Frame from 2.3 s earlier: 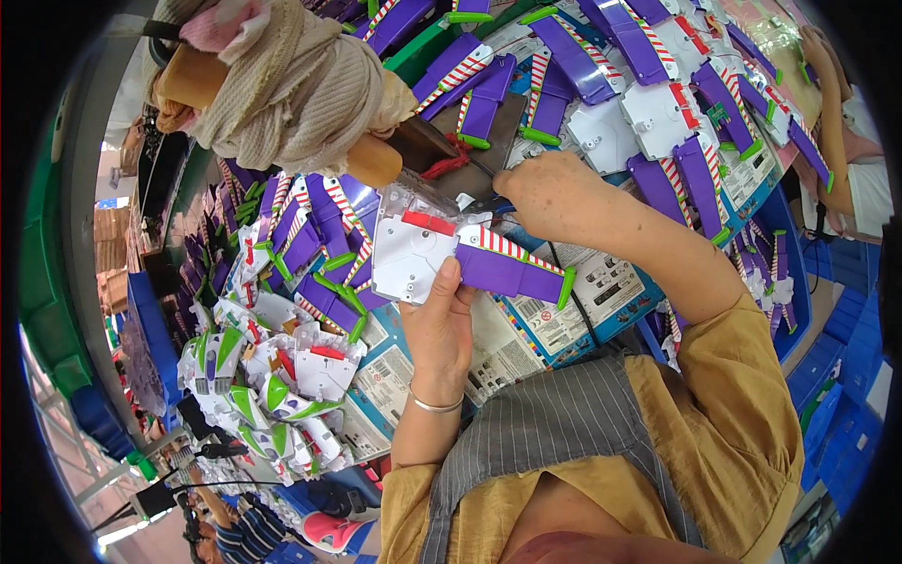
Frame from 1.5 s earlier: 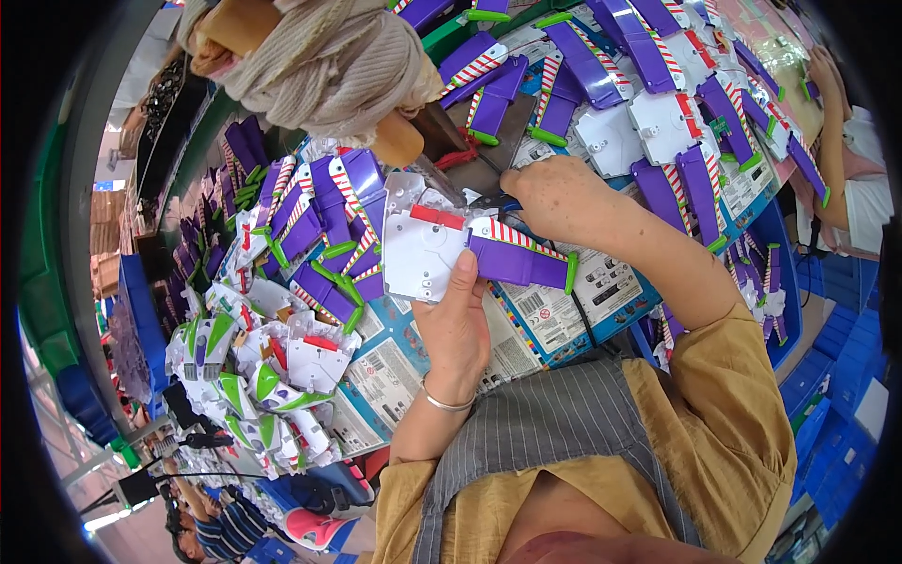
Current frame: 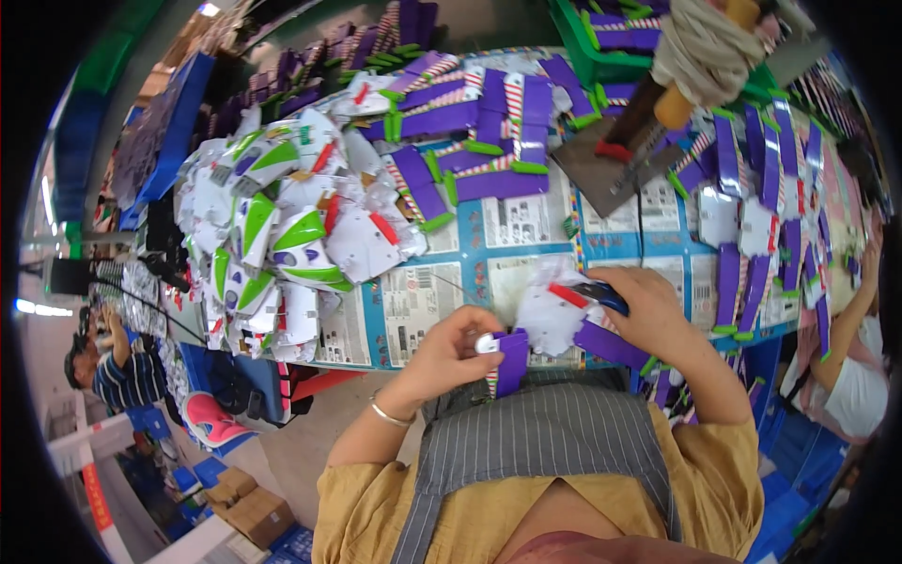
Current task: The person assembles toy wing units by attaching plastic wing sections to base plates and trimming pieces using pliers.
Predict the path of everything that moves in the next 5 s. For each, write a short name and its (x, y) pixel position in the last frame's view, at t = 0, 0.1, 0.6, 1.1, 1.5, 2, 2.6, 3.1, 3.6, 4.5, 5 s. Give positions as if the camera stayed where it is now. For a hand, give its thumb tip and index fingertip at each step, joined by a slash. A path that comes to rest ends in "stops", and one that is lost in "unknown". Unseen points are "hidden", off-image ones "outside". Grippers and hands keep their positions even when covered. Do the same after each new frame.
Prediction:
blue-handled pliers: (598, 295) (585, 292) (568, 308) (569, 299) (608, 285) (594, 276) (604, 239) (612, 207) (614, 209) (623, 212) (612, 274)
white base plate with purple wing: (551, 310) (544, 324) (550, 340) (563, 335) (569, 307) (564, 329) (567, 280) (578, 235) (582, 236) (593, 238) (582, 323)
purple striped wing: (507, 361) (493, 360) (497, 334) (498, 336) (491, 274) (496, 278) (514, 217) (536, 162) (537, 161) (547, 163) (538, 257)
left hand: (497, 354)/(494, 325) (479, 359)/(482, 336) (503, 316)/(494, 306) (508, 324)/(492, 312) (496, 324)/(485, 324) (531, 305)/(539, 283) (538, 234)/(554, 230) (542, 184)/(569, 187) (547, 184)/(566, 186) (561, 188)/(581, 191) (522, 297)/(527, 295)
right hand: (610, 303)/(598, 273) (594, 307)/(582, 279) (600, 317)/(561, 286) (594, 312)/(578, 289) (608, 303)/(602, 272) (633, 280)/(626, 266) (633, 252)/(627, 239) (638, 232)/(625, 208) (634, 234)/(622, 211) (634, 231)/(624, 209) (640, 283)/(635, 269)

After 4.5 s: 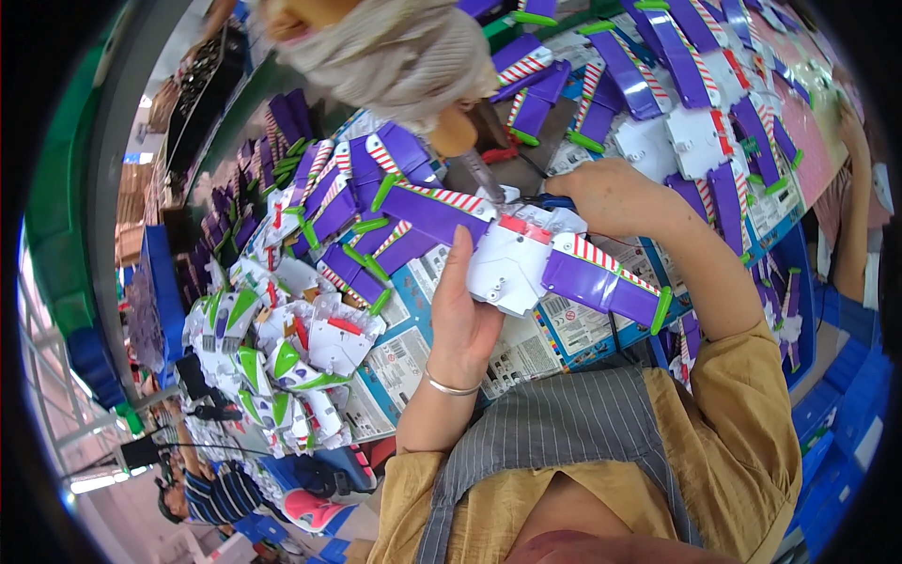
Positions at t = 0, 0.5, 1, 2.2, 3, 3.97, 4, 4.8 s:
blue-handled pliers: (552, 202) (567, 270) (580, 288) (671, 178) (734, 165) (726, 280) (716, 310) (564, 332)
white base plate with purple wing: (512, 261) (542, 340) (551, 337) (709, 181) (722, 122) stops
purple striped wing: (435, 213) (474, 298) (476, 315) hidden (691, 58) stops
white base plate with red tab: hidden hidden (383, 113) (386, 277) (471, 313) (485, 309) stops
purple striped wing: hidden hidden hidden (601, 108) (601, 108) (623, 283) (619, 294) (585, 269)
left hand: (456, 231)/(488, 214) (477, 338)/(488, 329) (369, 133)/(376, 103) (320, 279)/(319, 279) (432, 317)/(420, 301) (582, 363)/(577, 332) (580, 370)/(573, 344) (478, 324)/(427, 286)
right hand: (571, 216)/(554, 196) (599, 266)/(589, 254) (602, 301)/(584, 275) (669, 179)/(683, 152) (731, 159)/(729, 141) (684, 250)/(704, 231) (658, 281)/(668, 267) (573, 309)/(560, 300)

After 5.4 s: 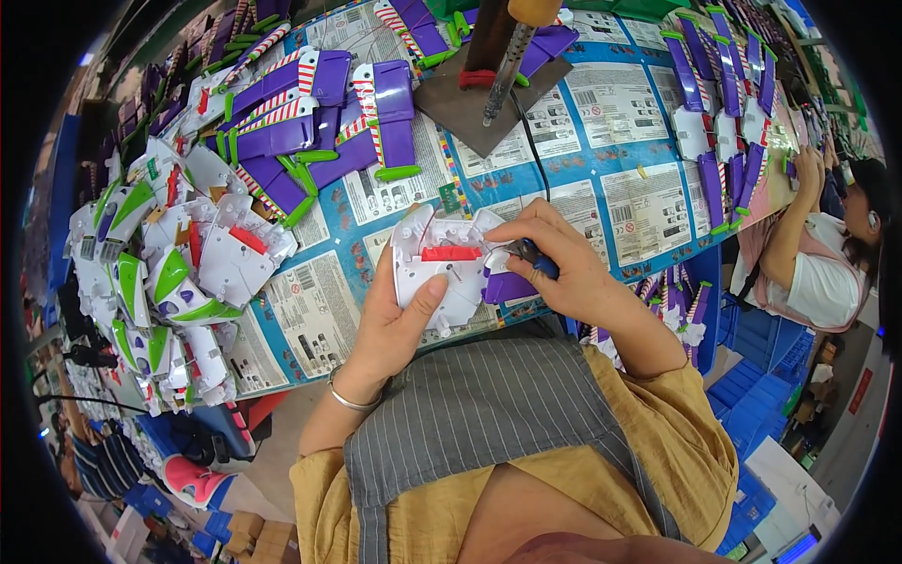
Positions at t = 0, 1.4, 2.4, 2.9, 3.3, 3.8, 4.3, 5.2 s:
blue-handled pliers: (527, 254) (502, 211) (503, 141) (500, 143) (501, 142) (521, 219) (498, 227) (489, 255)
white base plate with red tab: (443, 271) (416, 232) (423, 145) (427, 147) (427, 150) (461, 241) (451, 246) (464, 289)
purple striped wing: (510, 282) (500, 267) (512, 201) (522, 197) (523, 195) (542, 279) (531, 281) (550, 296)
purple striped wing: (390, 118) (390, 118) (390, 118) (390, 118) (390, 118) (390, 118) (389, 127) (396, 291)
left hand: (442, 277)/(421, 225) (454, 264)/(433, 228) (453, 174)/(435, 144) (462, 171)/(442, 145) (465, 174)/(444, 148) (439, 274)/(418, 205) (377, 153)/(357, 106) (393, 274)/(380, 262)
right hand: (512, 274)/(490, 236) (539, 218)/(532, 202) (515, 159)/(521, 144) (512, 163)/(518, 144) (518, 161)/(518, 141) (553, 216)/(552, 210) (524, 232)/(494, 180) (515, 255)/(487, 238)

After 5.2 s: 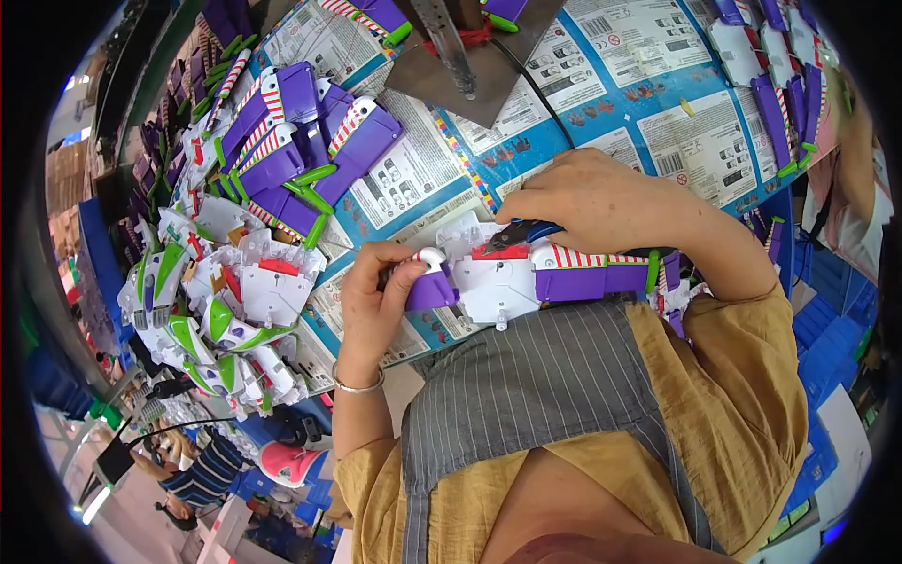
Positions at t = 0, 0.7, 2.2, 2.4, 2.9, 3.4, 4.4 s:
blue-handled pliers: (521, 233) (519, 233) (541, 211) (516, 196) (507, 166) (500, 104) (506, 103)
white base plate with red tab: (496, 278) (510, 284) (495, 260) (499, 261) (484, 240) (449, 184) (453, 182)
purple striped wing: (592, 275) (598, 271) (584, 281) (579, 283) (580, 274) (565, 226) (578, 220)
purple striped wing: (428, 286) (452, 298) (386, 257) (394, 251) (385, 215) (380, 109) (381, 104)
left hand: (424, 268)/(409, 258) (452, 282)/(432, 272) (434, 252)/(460, 218) (455, 252)/(463, 218) (433, 214)/(448, 190) (382, 141)/(426, 116) (392, 133)/(429, 114)
right hand: (551, 228)/(516, 214) (552, 225)/(520, 217) (564, 216)/(539, 195) (565, 176)/(551, 165) (549, 159)/(541, 146) (545, 116)/(526, 105) (539, 126)/(523, 103)

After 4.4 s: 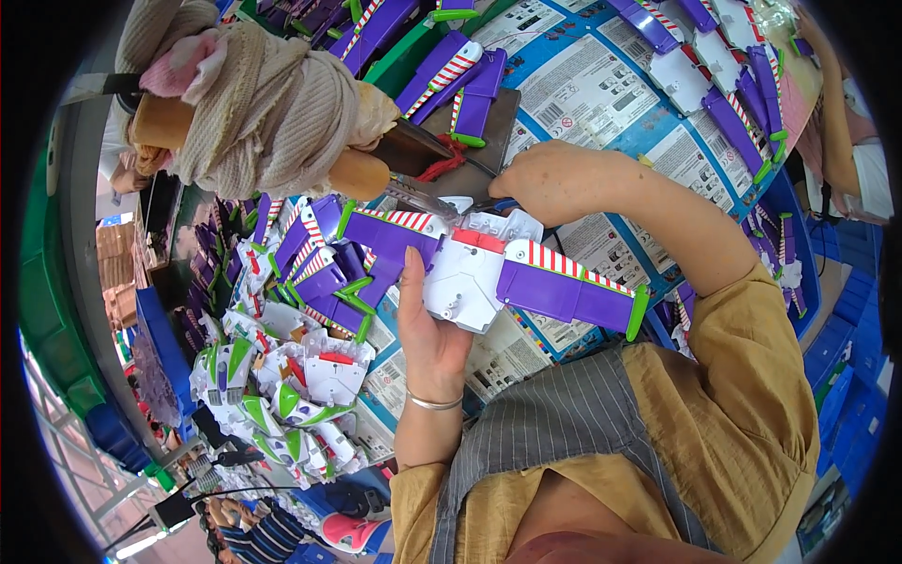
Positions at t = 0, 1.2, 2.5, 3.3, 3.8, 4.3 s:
blue-handled pliers: (495, 203) (543, 246) (489, 50) (603, 329) (550, 354) (545, 321)
white base plate with red tab: (469, 275) (544, 317) (644, 99) stops
purple striped wing: (569, 290) (616, 333) (710, 151) stops
purple striped wing: (392, 234) (471, 298) (569, 53) stops
white base plate with red tab: (333, 375) (341, 361) (454, 337) (454, 348) (470, 334) (478, 347)
purple striped wing: (440, 73) hidden (478, 48) (560, 357) (546, 300) (534, 333)
left hand: (407, 251)/(434, 228) (367, 378)/(326, 333) (498, 351)/(468, 323) (561, 377)/(552, 350) (459, 342)/(418, 303) (460, 359)/(438, 309)
right hand: (524, 217)/(510, 198) (581, 263)/(575, 242) (518, 54)/(474, 34) (577, 361)/(556, 322) (553, 334)/(538, 330) (550, 327)/(500, 318)

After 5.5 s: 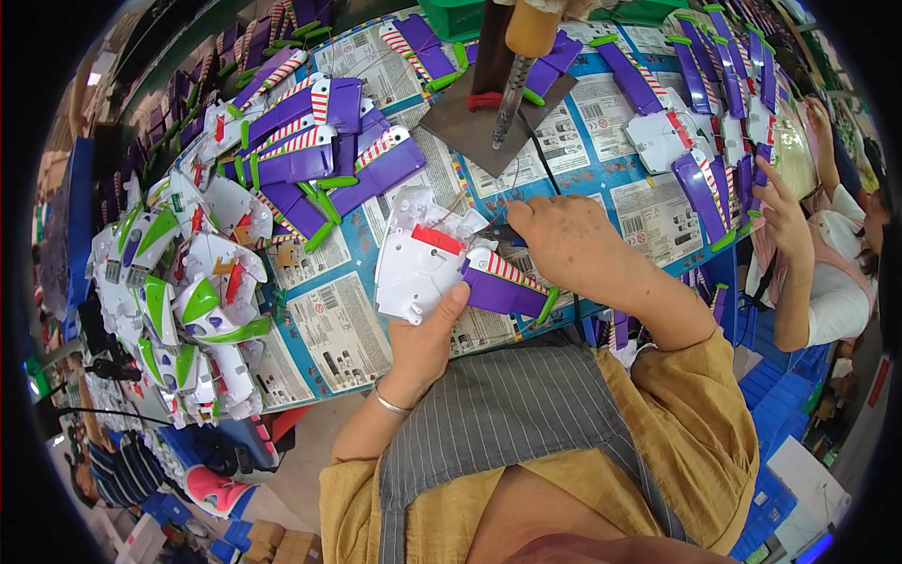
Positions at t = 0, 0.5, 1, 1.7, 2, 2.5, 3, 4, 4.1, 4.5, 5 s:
blue-handled pliers: (505, 234) (507, 194) (501, 154) (501, 158) (498, 155) (532, 226) (531, 233) (486, 268) (486, 268) (522, 243) (508, 244)
white base plate with red tab: hidden (429, 215) (421, 169) (426, 178) (422, 180) (476, 270) (476, 270) (492, 320) (492, 320) (493, 297) (484, 306)
purple striped wing: hidden (500, 272) (508, 221) (521, 218) (516, 216) (554, 287) (554, 287) (566, 304) (566, 304) (573, 300) (548, 324)
purple striped wing: (340, 127) (340, 127) (340, 127) (340, 127) (340, 127) (342, 124) (405, 308) (436, 335) (436, 335) (413, 292) (397, 275)
right hand: (539, 236)/(528, 218) (532, 188)/(531, 184) (523, 172)/(521, 153) (527, 172)/(518, 153) (527, 168)/(517, 153) (563, 231)/(555, 214) (545, 249)/(517, 205) (521, 274)/(494, 260) (521, 274)/(495, 260) (531, 262)/(509, 236) (553, 236)/(540, 221)

